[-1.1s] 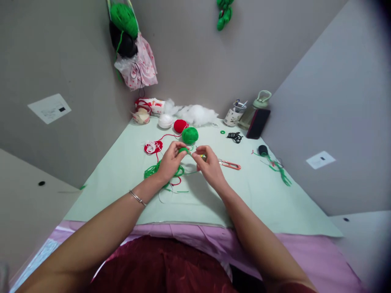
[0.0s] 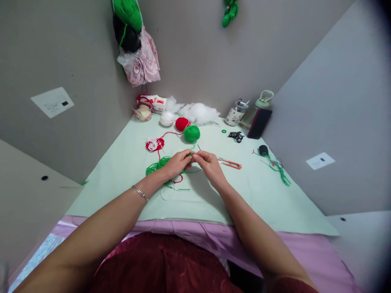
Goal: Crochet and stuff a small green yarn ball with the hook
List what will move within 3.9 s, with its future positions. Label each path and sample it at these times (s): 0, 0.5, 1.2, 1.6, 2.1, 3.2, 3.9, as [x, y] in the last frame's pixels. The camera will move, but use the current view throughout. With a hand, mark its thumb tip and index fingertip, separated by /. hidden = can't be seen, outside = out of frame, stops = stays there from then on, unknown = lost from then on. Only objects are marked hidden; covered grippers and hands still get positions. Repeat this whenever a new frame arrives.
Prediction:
small green crochet ball: [191, 155] [191, 150] [189, 150] [189, 149] [189, 153] [186, 146] [186, 148]
yellow-handled crochet hook: [199, 148] [199, 148] [199, 148] [199, 148] [204, 152] [207, 165] [215, 161]
left hand: [195, 158]/[197, 158] [194, 152]/[191, 148] [193, 149]/[188, 146] [192, 150]/[192, 146] [192, 155]/[193, 152] [189, 148]/[190, 143] [189, 150]/[186, 147]
right hand: [193, 155]/[193, 163] [194, 153]/[192, 162] [191, 156]/[190, 165] [197, 151]/[194, 145] [204, 155]/[203, 148] [205, 165]/[200, 169] [215, 165]/[207, 161]

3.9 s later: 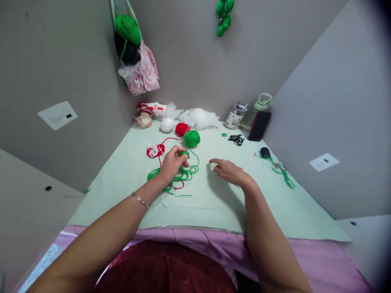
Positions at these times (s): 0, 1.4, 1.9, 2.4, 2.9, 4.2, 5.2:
small green crochet ball: [185, 154] [189, 157] [188, 157] [188, 156] [184, 152] [186, 154] [169, 145]
yellow-handled crochet hook: [215, 166] [212, 174] [203, 178] [204, 178] [205, 160] hidden hidden
loose green yarn: [174, 176] [174, 176] [174, 176] [163, 176] [175, 176] [175, 176] [169, 176]
left hand: [188, 155]/[186, 153] [194, 160]/[191, 156] [190, 159]/[191, 156] [189, 159]/[192, 154] [189, 153]/[184, 150] [191, 156]/[189, 153] [168, 139]/[169, 137]
right hand: [216, 170]/[207, 165] [195, 162]/[194, 166] [191, 161]/[191, 166] [190, 162]/[186, 168] [196, 156]/[198, 158] [194, 160]/[193, 165] [202, 173]/[194, 177]

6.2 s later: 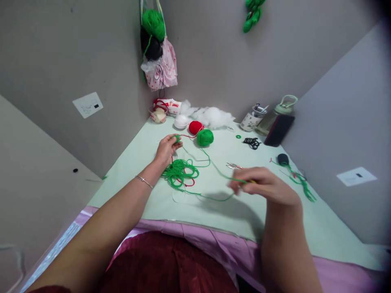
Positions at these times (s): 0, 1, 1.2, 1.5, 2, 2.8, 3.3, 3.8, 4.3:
small green crochet ball: [178, 139] [198, 152] [200, 154] [202, 157] [200, 153] [200, 150] [199, 151] [197, 150] [204, 152]
yellow-handled crochet hook: hidden [231, 164] [232, 164] [226, 163] [232, 163] [233, 163] [213, 168] [207, 178] [250, 163]
loose green yarn: [180, 173] [187, 176] [190, 175] [190, 177] [189, 175] [189, 175] [187, 175] [185, 176] [190, 174]
left hand: [179, 133]/[180, 131] [202, 152]/[200, 151] [206, 156]/[203, 154] [209, 158]/[203, 156] [206, 155]/[203, 154] [206, 148]/[203, 147] [205, 148]/[202, 147] [202, 148]/[200, 146] [209, 152]/[206, 151]
right hand: [240, 184]/[232, 185] [227, 150]/[219, 158] [220, 152]/[217, 156] [210, 159]/[212, 163] [230, 148]/[221, 153] [220, 153]/[216, 155] [198, 164]/[202, 174] [192, 177]/[197, 189] [271, 137]/[236, 146]

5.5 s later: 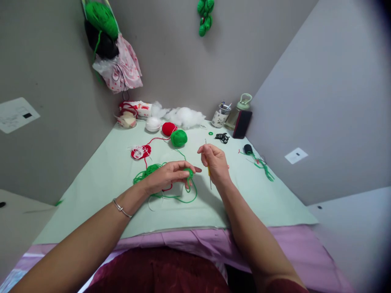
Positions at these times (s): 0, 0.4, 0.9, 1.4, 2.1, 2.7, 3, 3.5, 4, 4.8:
small green crochet ball: [189, 173] [183, 163] [183, 164] [186, 164] [209, 180] [197, 183] [199, 180] [190, 182] [185, 182] [189, 196]
yellow-handled crochet hook: [209, 167] [211, 152] [207, 152] [198, 160] [222, 179] [210, 182] [213, 182] [204, 187] [206, 181] [225, 191]
loose green yarn: [153, 174] [146, 174] [146, 174] [146, 174] [152, 177] [166, 175] [143, 179] [149, 178] stops
left hand: [193, 173]/[195, 173] [188, 162]/[188, 162] [187, 163]/[188, 163] [191, 160]/[190, 157] [188, 178]/[192, 178] [176, 198]/[178, 198] [193, 187]/[189, 163] [189, 185]/[189, 166] [186, 187]/[180, 160] [190, 204]/[182, 157]
right hand: [204, 143]/[199, 153] [224, 136]/[218, 143] [220, 137]/[215, 144] [198, 161]/[192, 157] [210, 178]/[208, 170] [204, 177]/[199, 171] [204, 177]/[200, 169] [195, 180]/[192, 172] [200, 177]/[194, 171] [214, 189]/[204, 188]

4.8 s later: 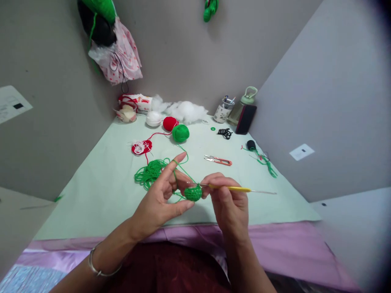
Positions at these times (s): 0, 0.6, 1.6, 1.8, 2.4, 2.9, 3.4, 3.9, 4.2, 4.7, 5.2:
small green crochet ball: [193, 193] [191, 192] [192, 195] [191, 195] [191, 190] [198, 195] [198, 198] [187, 200] [191, 203] [195, 199] [195, 200]
yellow-handled crochet hook: [233, 188] [231, 189] [240, 191] [239, 195] [229, 236] [233, 244] [222, 247] [247, 216] [236, 198] [228, 199] [235, 208]
left hand: [194, 201]/[185, 152] [189, 200]/[187, 155] [187, 201]/[195, 161] [187, 201]/[197, 163] [192, 196]/[189, 157] [198, 195]/[187, 160] [199, 195]/[198, 170] [193, 202]/[192, 163] [194, 206]/[196, 167] [196, 199]/[193, 168] [193, 193]/[197, 172]
right hand: [220, 186]/[210, 185] [215, 186]/[207, 185] [217, 192]/[203, 198] [215, 195]/[202, 200] [205, 204]/[195, 201] [210, 211]/[199, 208] [203, 211]/[195, 210] [218, 207]/[211, 203] [214, 198]/[205, 199] [208, 193]/[202, 192] [210, 199]/[204, 194]

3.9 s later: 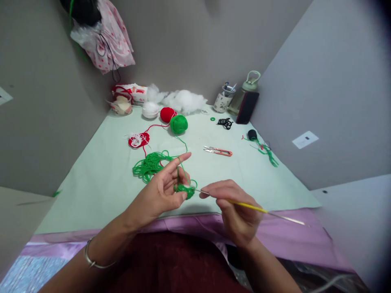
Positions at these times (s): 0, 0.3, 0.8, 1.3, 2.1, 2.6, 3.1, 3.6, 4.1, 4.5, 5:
small green crochet ball: [185, 191] [189, 194] [193, 190] [193, 191] [194, 191] [191, 191] [187, 194] [185, 195] [185, 188] [185, 187] [187, 191]
yellow-handled crochet hook: [247, 206] [236, 188] [227, 190] [234, 199] [230, 187] [226, 181] [231, 176] [230, 187] [225, 230] [236, 196] [230, 177]
left hand: [191, 193]/[190, 154] [192, 197]/[194, 158] [194, 190]/[192, 159] [191, 184]/[196, 163] [196, 194]/[195, 162] [195, 198]/[195, 164] [192, 199]/[193, 163] [188, 199]/[195, 167] [191, 189]/[185, 159] [189, 193]/[187, 167] [190, 193]/[188, 162]
right hand: [217, 198]/[209, 194] [213, 189]/[204, 191] [207, 184]/[200, 184] [209, 190]/[202, 185] [210, 184]/[204, 184] [209, 181]/[204, 181] [213, 182]/[204, 185] [206, 191]/[195, 194] [198, 202]/[189, 198] [212, 191]/[203, 188] [213, 179]/[204, 182]

